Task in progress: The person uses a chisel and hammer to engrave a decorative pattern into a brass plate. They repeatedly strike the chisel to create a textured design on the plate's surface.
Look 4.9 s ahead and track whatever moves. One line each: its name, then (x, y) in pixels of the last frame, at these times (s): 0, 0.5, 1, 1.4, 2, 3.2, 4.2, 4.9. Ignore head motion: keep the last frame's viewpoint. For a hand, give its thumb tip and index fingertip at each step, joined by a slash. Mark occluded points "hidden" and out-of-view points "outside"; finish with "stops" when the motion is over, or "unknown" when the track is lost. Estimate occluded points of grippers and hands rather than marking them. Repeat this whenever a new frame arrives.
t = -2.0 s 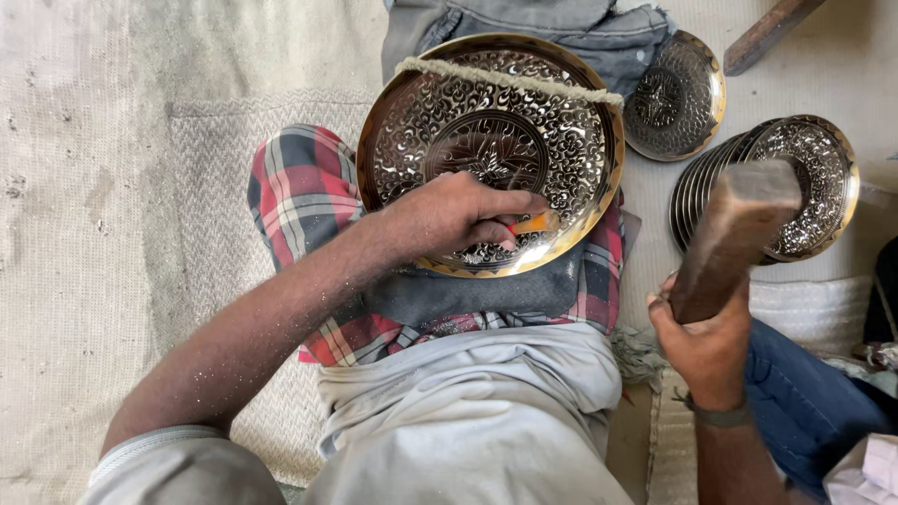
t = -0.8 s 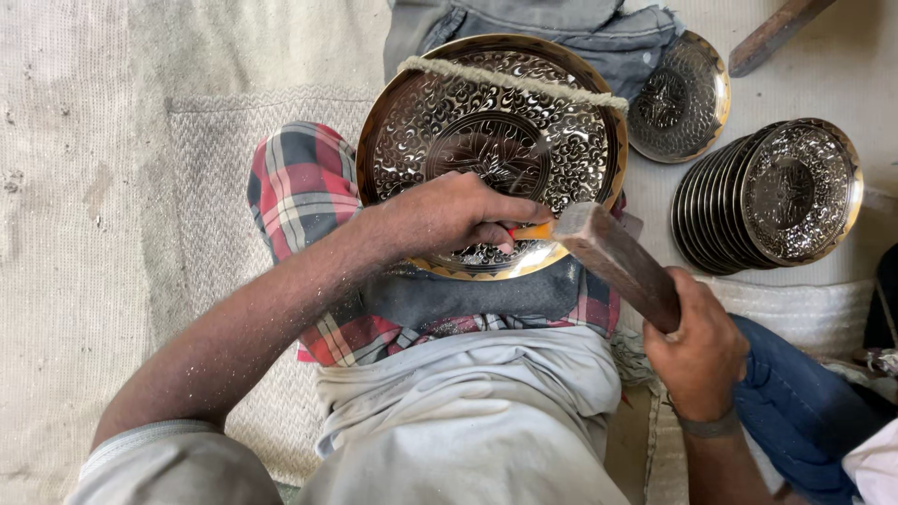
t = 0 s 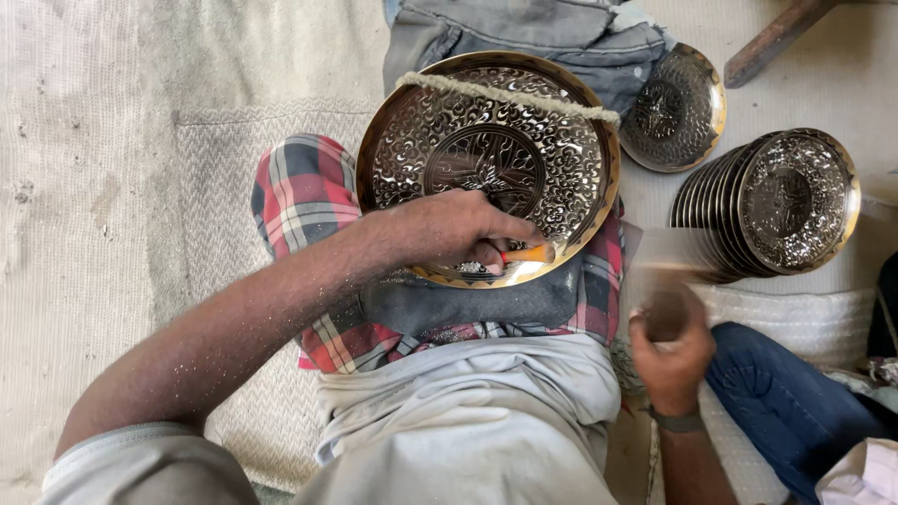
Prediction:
wooden bar mallet: (669, 302) (619, 288) (688, 289) (683, 290) (694, 305) (629, 189) (613, 189) (615, 194)
orange-handled chisel: (521, 255) (519, 251) (517, 251) (517, 252) (517, 257) (476, 211) stops
left hand: (498, 273)/(544, 243) (502, 268)/(541, 234) (502, 264)/(541, 234) (500, 263)/(540, 236) (500, 269)/(542, 243) (483, 230)/(476, 185) (473, 228)/(472, 183) (472, 225)/(476, 182)
right hand: (637, 311)/(670, 280) (633, 322)/(648, 283) (637, 317)/(670, 289) (632, 319)/(665, 291) (632, 313)/(661, 293) (624, 260)/(660, 154) (639, 244)/(654, 167) (644, 250)/(662, 173)

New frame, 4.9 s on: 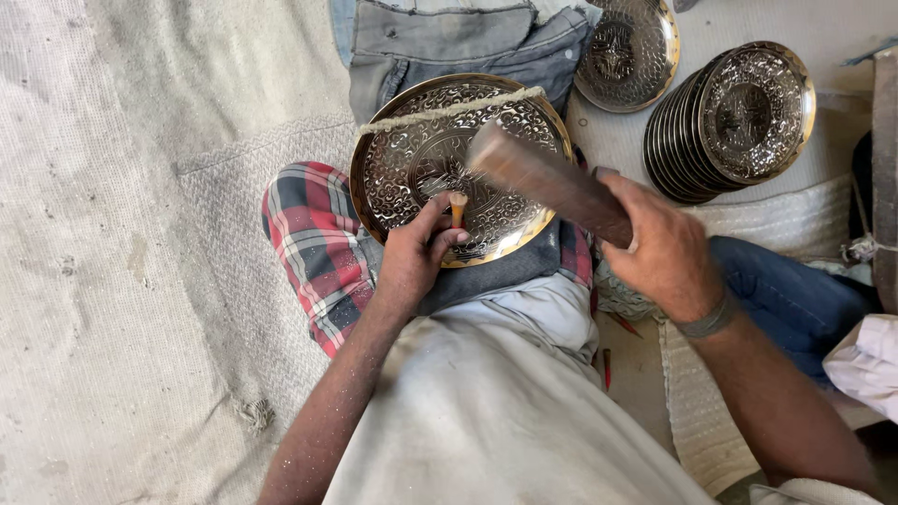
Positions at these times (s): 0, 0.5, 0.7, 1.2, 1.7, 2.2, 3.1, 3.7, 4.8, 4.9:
wooden bar mallet: (571, 192) (566, 182) (578, 192) (583, 203) (586, 220) (583, 227) (590, 221) (601, 184) (580, 226) (590, 206)
right hand: (603, 234)/(605, 171) (610, 233)/(612, 171) (609, 235)/(613, 171) (607, 247)/(617, 187) (616, 244)/(613, 198) (615, 258)/(610, 203) (619, 247)/(617, 192) (609, 243)/(625, 175) (603, 260)/(609, 204) (602, 250)/(618, 187)

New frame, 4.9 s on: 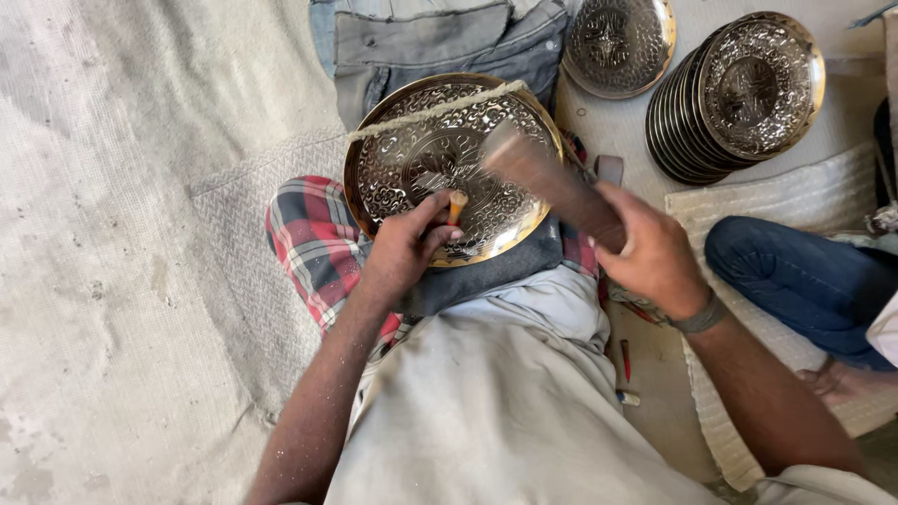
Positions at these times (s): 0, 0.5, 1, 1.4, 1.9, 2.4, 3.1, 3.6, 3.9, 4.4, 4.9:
wooden bar mallet: (572, 198) (572, 206) (584, 195) (592, 228) (588, 206) (591, 204) (604, 192) (583, 216) (606, 203) (593, 233) (606, 198)
orange-handled chisel: (455, 212) (469, 210) (477, 208) (476, 209) (476, 208) (478, 207) (479, 205) (478, 206) (480, 207) (480, 209) (480, 199)
left hand: (456, 229)/(452, 193) (471, 230)/(469, 187) (478, 228)/(478, 185) (475, 228)/(478, 187) (475, 228)/(477, 185) (479, 229)/(475, 184) (476, 226)/(477, 186) (474, 226)/(479, 186) (476, 227)/(481, 188) (477, 228)/(484, 189) (481, 220)/(479, 181)
right hand: (590, 241)/(598, 176) (596, 253)/(605, 193) (610, 245)/(616, 183) (628, 256)/(618, 202) (611, 265)/(624, 203) (612, 256)/(628, 195) (619, 242)/(632, 181) (614, 255)/(615, 198) (616, 253)/(633, 193) (625, 272)/(624, 214) (613, 244)/(634, 190)

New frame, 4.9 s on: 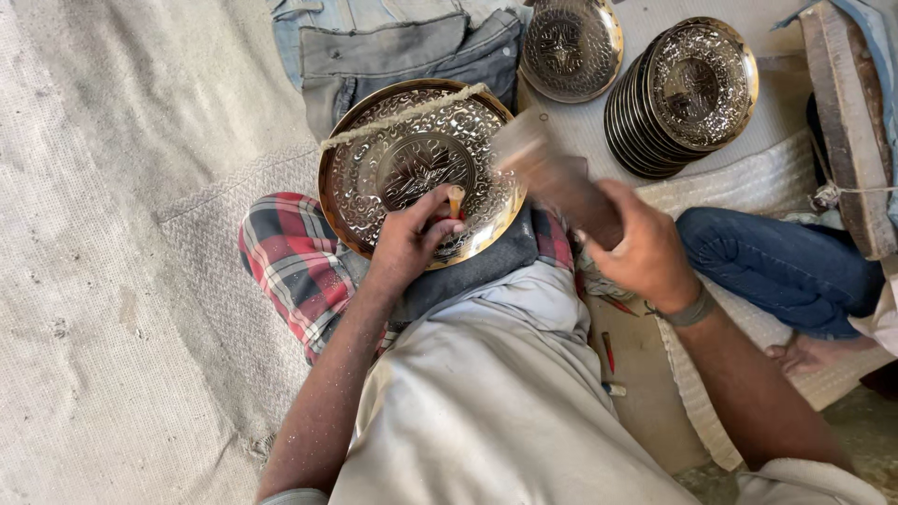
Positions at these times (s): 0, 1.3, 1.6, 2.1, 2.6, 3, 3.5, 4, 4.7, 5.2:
wooden bar mallet: (572, 194) (577, 189) (604, 155) (569, 179) (581, 182) (575, 180) (583, 186) (576, 219) (575, 199) (590, 178)
right hand: (584, 236)/(597, 183) (589, 244)/(598, 180) (598, 223)/(617, 160) (597, 228)/(599, 165) (584, 244)/(603, 184) (595, 233)/(604, 176) (602, 243)/(615, 181) (602, 247)/(601, 201) (593, 251)/(611, 192) (598, 234)/(615, 183)

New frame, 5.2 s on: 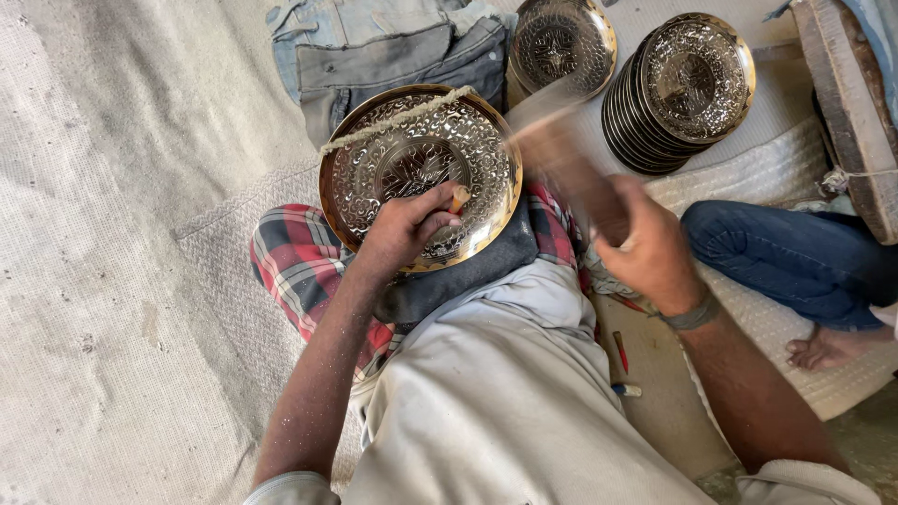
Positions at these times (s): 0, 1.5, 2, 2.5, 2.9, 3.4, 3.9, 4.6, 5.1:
wooden bar mallet: (582, 175) (625, 143) (563, 214) (551, 203) (553, 206) (547, 203) (523, 213) (537, 165) (540, 200)
orange-handled chisel: (457, 202) (444, 209) (446, 212) (446, 209) (445, 215) (428, 208) (413, 214) (428, 205) (428, 211)
left hand: (456, 222)/(456, 187) (449, 228)/(439, 190) (449, 229)/(443, 192) (446, 228)/(445, 194) (447, 232)/(443, 194) (432, 215)/(427, 198) (424, 225)/(403, 196) (435, 226)/(424, 190) (433, 224)/(427, 188)
right hand: (594, 230)/(607, 179) (576, 216)/(592, 188) (596, 242)/(583, 189) (588, 246)/(590, 186) (586, 234)/(577, 189) (575, 250)/(575, 189) (554, 248)/(551, 194) (558, 210)/(558, 155) (575, 225)/(560, 177)

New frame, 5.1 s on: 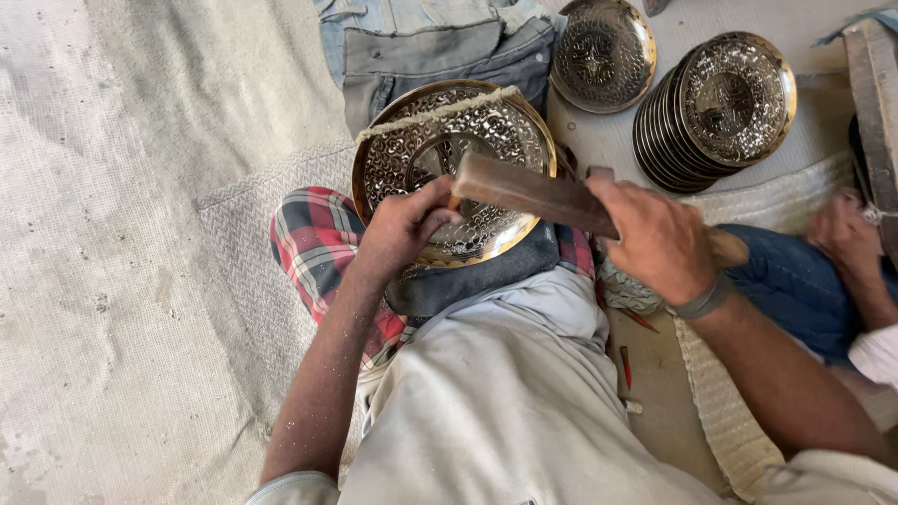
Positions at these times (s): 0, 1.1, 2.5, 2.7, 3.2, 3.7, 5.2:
wooden bar mallet: (568, 205) (589, 174) (611, 198) (566, 205) (560, 156) (538, 174) (537, 184)
orange-handled chisel: (455, 203) (459, 200) (464, 206) (436, 188) (431, 207) stops
left hand: (457, 217)/(455, 181) (455, 217)/(459, 183) (458, 221)/(470, 187) (442, 201)/(436, 175) (442, 221)/(426, 197) (443, 219)/(427, 193) (441, 227)/(432, 195)
right hand: (601, 234)/(592, 184) (598, 230)/(612, 173) (590, 243)/(620, 191) (587, 262)/(597, 209) (566, 214)/(573, 150) (564, 204)/(564, 163) (581, 228)/(573, 163)

